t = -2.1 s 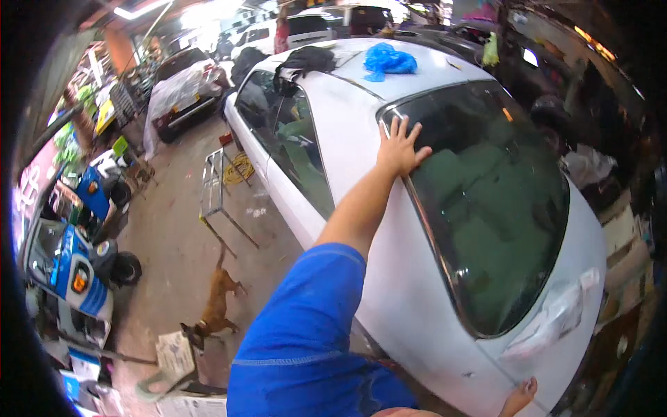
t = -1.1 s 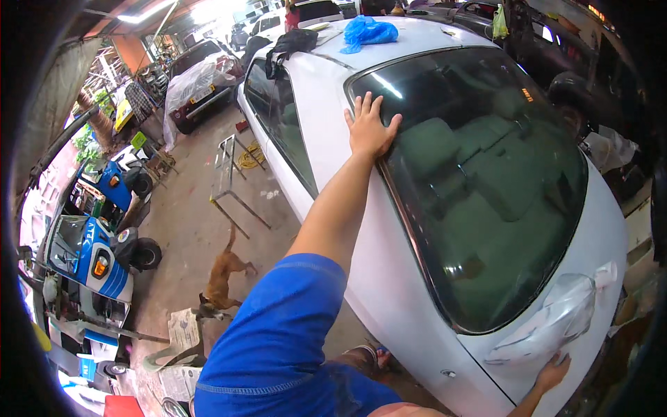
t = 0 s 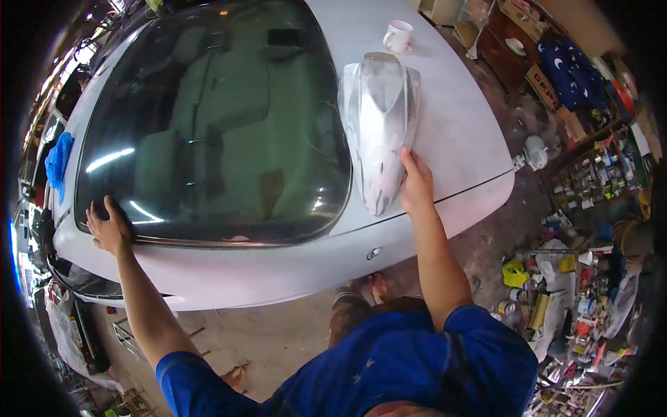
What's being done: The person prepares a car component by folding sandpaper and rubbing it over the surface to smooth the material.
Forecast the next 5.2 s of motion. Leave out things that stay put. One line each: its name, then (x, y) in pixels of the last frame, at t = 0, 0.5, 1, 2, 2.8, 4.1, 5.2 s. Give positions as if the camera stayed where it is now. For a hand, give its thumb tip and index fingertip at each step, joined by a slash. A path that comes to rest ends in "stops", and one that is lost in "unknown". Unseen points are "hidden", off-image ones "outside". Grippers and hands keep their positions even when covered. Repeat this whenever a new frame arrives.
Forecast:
gray primed fender panel: (379, 130) (386, 117) (516, 247) (526, 387) (502, 381) (510, 402) (501, 404)
left hand: (108, 197)/(90, 202) (321, 221)/(326, 188) (453, 265)/(471, 239) (523, 353)/(520, 341) (500, 385)/(514, 384) (528, 414)/(521, 414) (489, 375)/(516, 389)
right hand: (406, 149)/(407, 148) (424, 165)/(420, 170) (471, 275)/(482, 271) (497, 401)/(493, 410) (456, 374)/(445, 359) (455, 401)/(442, 379) (463, 414)/(468, 394)

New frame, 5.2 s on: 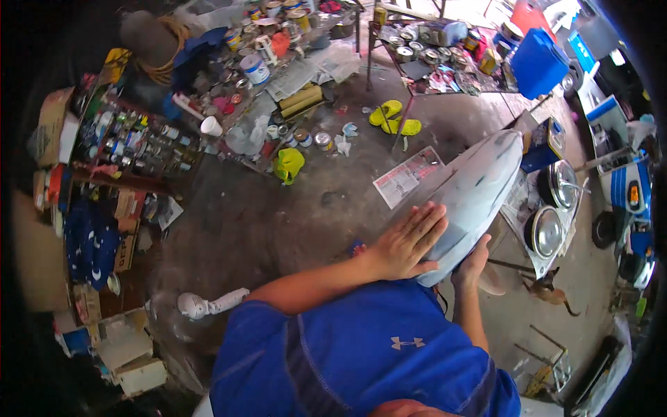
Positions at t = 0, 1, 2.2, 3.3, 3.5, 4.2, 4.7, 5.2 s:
gray primed fender panel: (465, 203) (415, 75) (363, 128) (357, 141) (355, 144) (345, 140) (331, 150) (322, 157)
left hand: (436, 269)/(442, 217) (420, 113)/(402, 74) (295, 99)/(288, 100) (300, 108)/(301, 101) (301, 106)/(300, 100) (301, 115)/(295, 115) (302, 131)/(295, 125) (295, 105)/(289, 105)
right hand: (490, 236)/(462, 231) (442, 112)/(427, 130) (378, 130)/(393, 143) (370, 138)/(383, 146) (368, 141)/(382, 148) (356, 142)/(371, 148) (345, 160)/(362, 163) (333, 166)/(347, 170)

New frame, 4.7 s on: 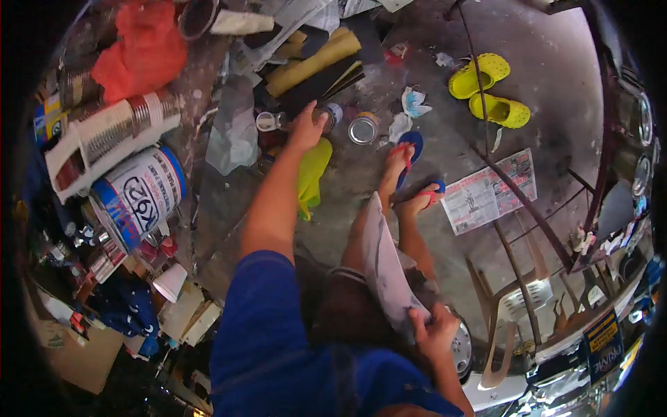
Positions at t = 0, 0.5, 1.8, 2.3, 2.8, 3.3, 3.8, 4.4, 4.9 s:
gray primed fender panel: (388, 266) (371, 265) (463, 393) outside (345, 404) (344, 388) outside stops
yellow-backed sandpaper sheet: (313, 63) (331, 53) (491, 388) (475, 406) outside outside outside outside outside
left hand: (324, 110)/(310, 93) (301, 56)/(288, 54) (497, 388)/(506, 386) (482, 407)/(482, 405) outside outside outside outside outside
right hand: (408, 311)/(430, 325) (387, 306)/(407, 321) (434, 416)/(418, 410) outside (325, 414)/(333, 404) (321, 399)/(325, 389) outside outside outside

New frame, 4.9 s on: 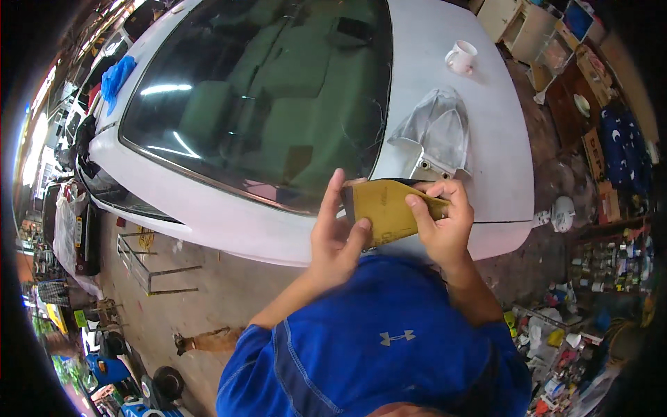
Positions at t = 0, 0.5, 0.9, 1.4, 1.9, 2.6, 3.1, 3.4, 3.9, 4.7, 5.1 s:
yellow-backed sandpaper sheet: (387, 211) (385, 219) (386, 220) (387, 219) (395, 230) (400, 229) (398, 230) (399, 230) (389, 218) (383, 210) (382, 205)
left hand: (366, 221)/(345, 175) (362, 210)/(359, 174) (360, 208)/(368, 182) (359, 207)/(371, 180) (363, 221)/(361, 210) (382, 218)/(375, 221) (383, 219)/(381, 220) (381, 217)/(382, 220) (365, 211)/(365, 210) (358, 206)/(357, 196) (368, 212)/(365, 185)
right hand: (413, 196)/(429, 192) (405, 200)/(423, 194) (408, 199)/(425, 194) (408, 198)/(423, 181) (412, 208)/(418, 189) (415, 203)/(427, 201) (412, 202)/(425, 202) (410, 202)/(426, 202) (413, 205)/(417, 189) (396, 217)/(403, 221) (393, 224)/(396, 224)

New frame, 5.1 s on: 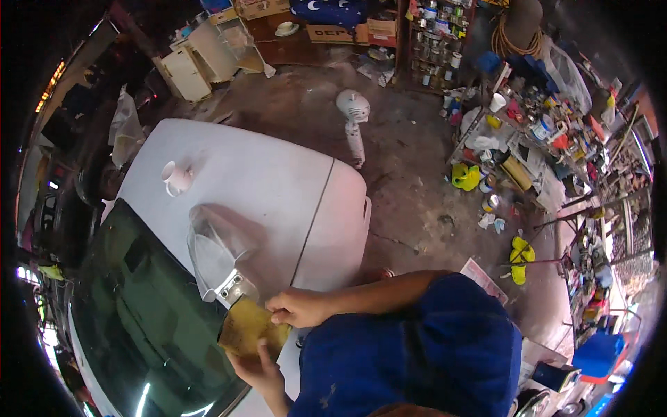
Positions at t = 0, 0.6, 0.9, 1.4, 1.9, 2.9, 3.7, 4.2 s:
yellow-backed sandpaper sheet: (252, 329) (269, 322) (268, 364) (300, 383) (279, 370) (298, 368) (371, 228) (336, 192)
left hand: (252, 345)/(231, 338) (271, 341)/(265, 341) (270, 373)/(258, 381) (283, 389)/(278, 391) (301, 408)/(292, 406) (279, 380)/(278, 379) (339, 234)/(337, 228) (305, 216)/(306, 210)
right hand: (273, 325)/(277, 320) (284, 314)/(279, 310) (272, 331)/(271, 330) (274, 384)/(272, 383) (243, 344)/(240, 347) (309, 298)/(308, 295) (360, 207)/(359, 205) (336, 163)/(333, 157)

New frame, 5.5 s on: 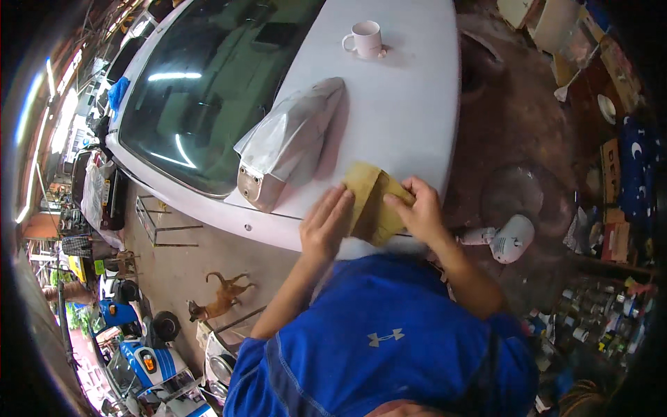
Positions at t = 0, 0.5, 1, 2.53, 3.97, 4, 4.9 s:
yellow-backed sandpaper sheet: (370, 202) (376, 197) (375, 209) (381, 141) (331, 276) (331, 274) (327, 214)
left hand: (343, 215)/(348, 192) (374, 190)/(377, 176) (376, 175)/(369, 174) (383, 168)/(397, 135) (319, 289)/(321, 263) (319, 288)/(319, 261) (304, 205)/(302, 220)
right hand: (389, 194)/(400, 190) (401, 178)/(407, 176) (398, 197)/(401, 198) (433, 387)/(434, 385) (357, 284)/(350, 265) (355, 283)/(348, 263) (344, 204)/(348, 204)

